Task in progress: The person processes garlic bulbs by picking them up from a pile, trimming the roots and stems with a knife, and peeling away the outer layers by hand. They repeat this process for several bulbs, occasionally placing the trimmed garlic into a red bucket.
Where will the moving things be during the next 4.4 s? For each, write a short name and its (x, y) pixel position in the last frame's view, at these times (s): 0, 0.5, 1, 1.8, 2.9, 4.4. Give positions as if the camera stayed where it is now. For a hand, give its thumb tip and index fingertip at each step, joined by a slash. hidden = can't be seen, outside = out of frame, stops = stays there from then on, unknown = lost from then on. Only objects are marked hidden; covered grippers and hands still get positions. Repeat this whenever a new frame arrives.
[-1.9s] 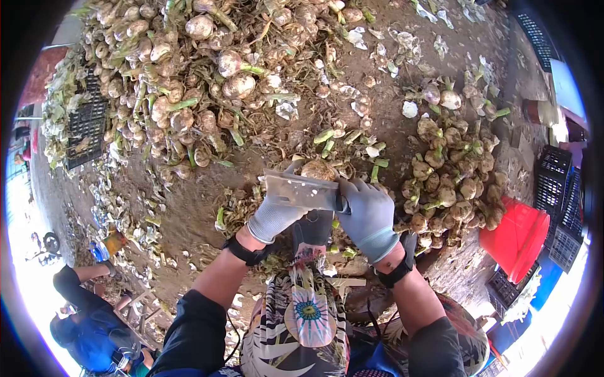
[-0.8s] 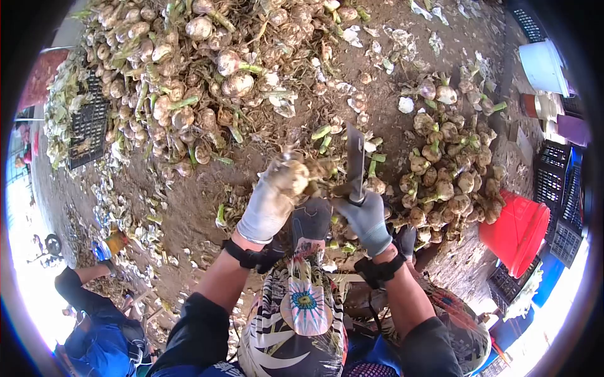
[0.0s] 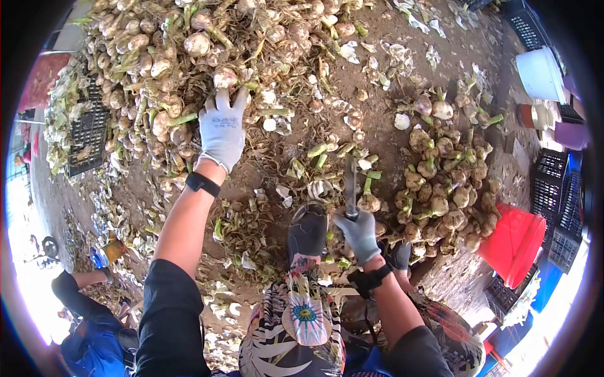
steel cleaver: (351, 187) (358, 179) (360, 160) (441, 161) (306, 213) (334, 192)
garlic bulb: (225, 78) (226, 78) (241, 85) (302, 180) (320, 192) (303, 209)
left hand: (237, 114)/(237, 95) (234, 94)/(218, 73) (244, 93)/(235, 75) (310, 197)/(309, 175) (319, 220)/(316, 179) (303, 185)/(305, 202)
right hand: (333, 215)/(336, 219) (335, 209)/(338, 205) (339, 190)/(341, 189) (418, 167)/(401, 169) (340, 227)/(343, 209) (330, 222)/(329, 220)

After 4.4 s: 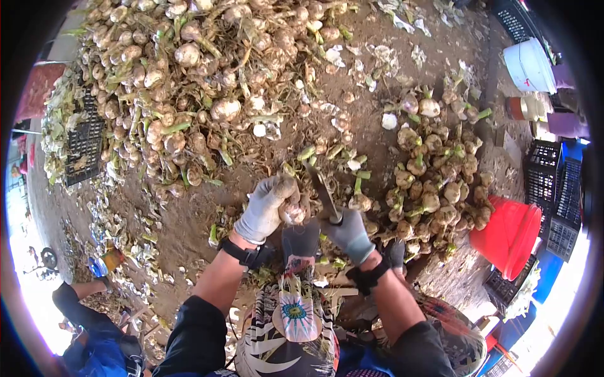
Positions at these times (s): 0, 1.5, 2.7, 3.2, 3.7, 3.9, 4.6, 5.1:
steel cleaver: (324, 193) (369, 169) hidden (365, 186) (353, 202) (361, 190) (341, 180) (343, 169)
large garlic bulb: (225, 109) (323, 196) (304, 216) (300, 199) (319, 206) (311, 191) (302, 179) (299, 148)
left hand: (290, 186)/(294, 202) (323, 215)/(315, 182) (308, 235)/(316, 210) (306, 199)/(301, 185) (328, 214)/(325, 196) (322, 199)/(318, 180) (311, 183)/(308, 170) (304, 152)/(308, 139)
right hand: (321, 222)/(320, 220) (337, 193)/(332, 187) (335, 208)/(337, 201) (319, 216)/(318, 201) (336, 226)/(336, 222) (349, 216)/(348, 214) (338, 208)/(342, 207) (338, 198)/(341, 200)

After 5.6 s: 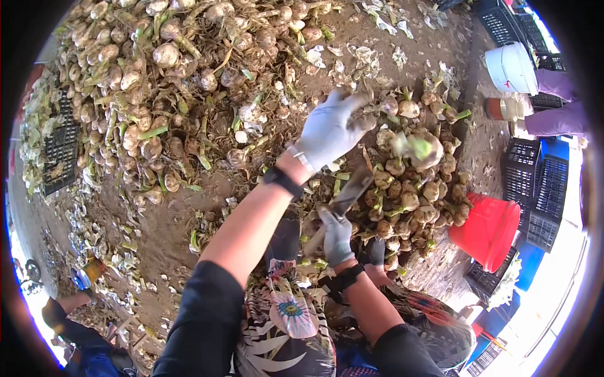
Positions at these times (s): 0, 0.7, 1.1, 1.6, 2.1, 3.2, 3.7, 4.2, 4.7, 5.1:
steel cleaver: (349, 193) (331, 186) (332, 151) (271, 209) (319, 198) (337, 165) (267, 193) (313, 185) (303, 187) (328, 194)
large garlic bulb: (423, 151) (413, 122) stops
garlic bulb: (238, 157) (238, 157) (295, 184) (280, 189) (287, 210) hidden hidden hidden hidden hidden
garlic bulb: hidden (248, 113) (248, 113) (248, 113) (248, 113) (258, 146) (283, 180) (281, 205) (388, 234) hidden
left hand: (373, 129)/(365, 106) (234, 180)/(212, 175) (290, 193)/(290, 167) (279, 211)/(271, 185) (298, 228)/(294, 198) (264, 159)/(257, 136) (281, 200)/(274, 177) (288, 216)/(290, 198) (351, 221)/(363, 190) (224, 196)/(208, 176)
right hand: (320, 209)/(319, 209) (308, 209)/(310, 203) (308, 179)/(307, 174) (304, 213)/(306, 203) (317, 209)/(321, 204) (311, 194)/(310, 191) (302, 206)/(302, 192) (313, 204)/(316, 197) (317, 224)/(315, 221) (318, 223)/(319, 224)

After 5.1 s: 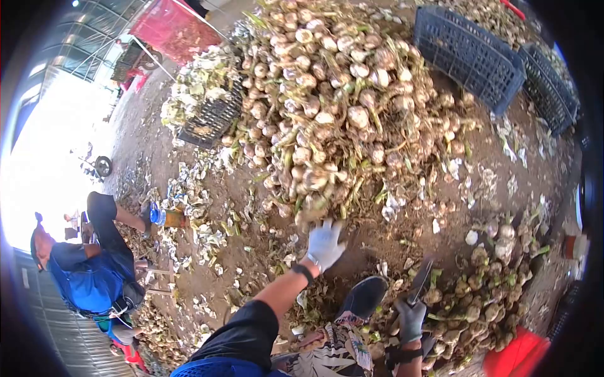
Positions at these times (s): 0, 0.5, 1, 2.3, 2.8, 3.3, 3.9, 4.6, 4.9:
steel cleaver: (420, 281) (422, 283) (433, 269) (389, 261) (405, 255) (420, 272) (428, 252) (365, 275) (371, 277)
garlic bulb: hidden (350, 240) (385, 256) (382, 274) (379, 269) (483, 326) hidden hidden hidden
garlic bulb: hidden hidden (334, 225) (334, 225) (334, 225) (334, 225) (383, 264) (381, 262) (380, 268)
left hand: (346, 243)/(343, 222) (332, 234)/(330, 218) (349, 264)/(353, 259) (378, 280)/(385, 258) (377, 262)/(385, 257) (399, 261)/(399, 239) (383, 278)/(382, 249) (378, 281)/(384, 253) (372, 287)/(382, 260)
right hand: (401, 300)/(400, 301) (400, 301)/(400, 301) (403, 286)/(400, 289) (401, 286)/(405, 281) (391, 275)/(394, 266) (405, 290)/(406, 285) (394, 266)/(394, 259) (390, 289)/(393, 280) (395, 289)/(396, 281)

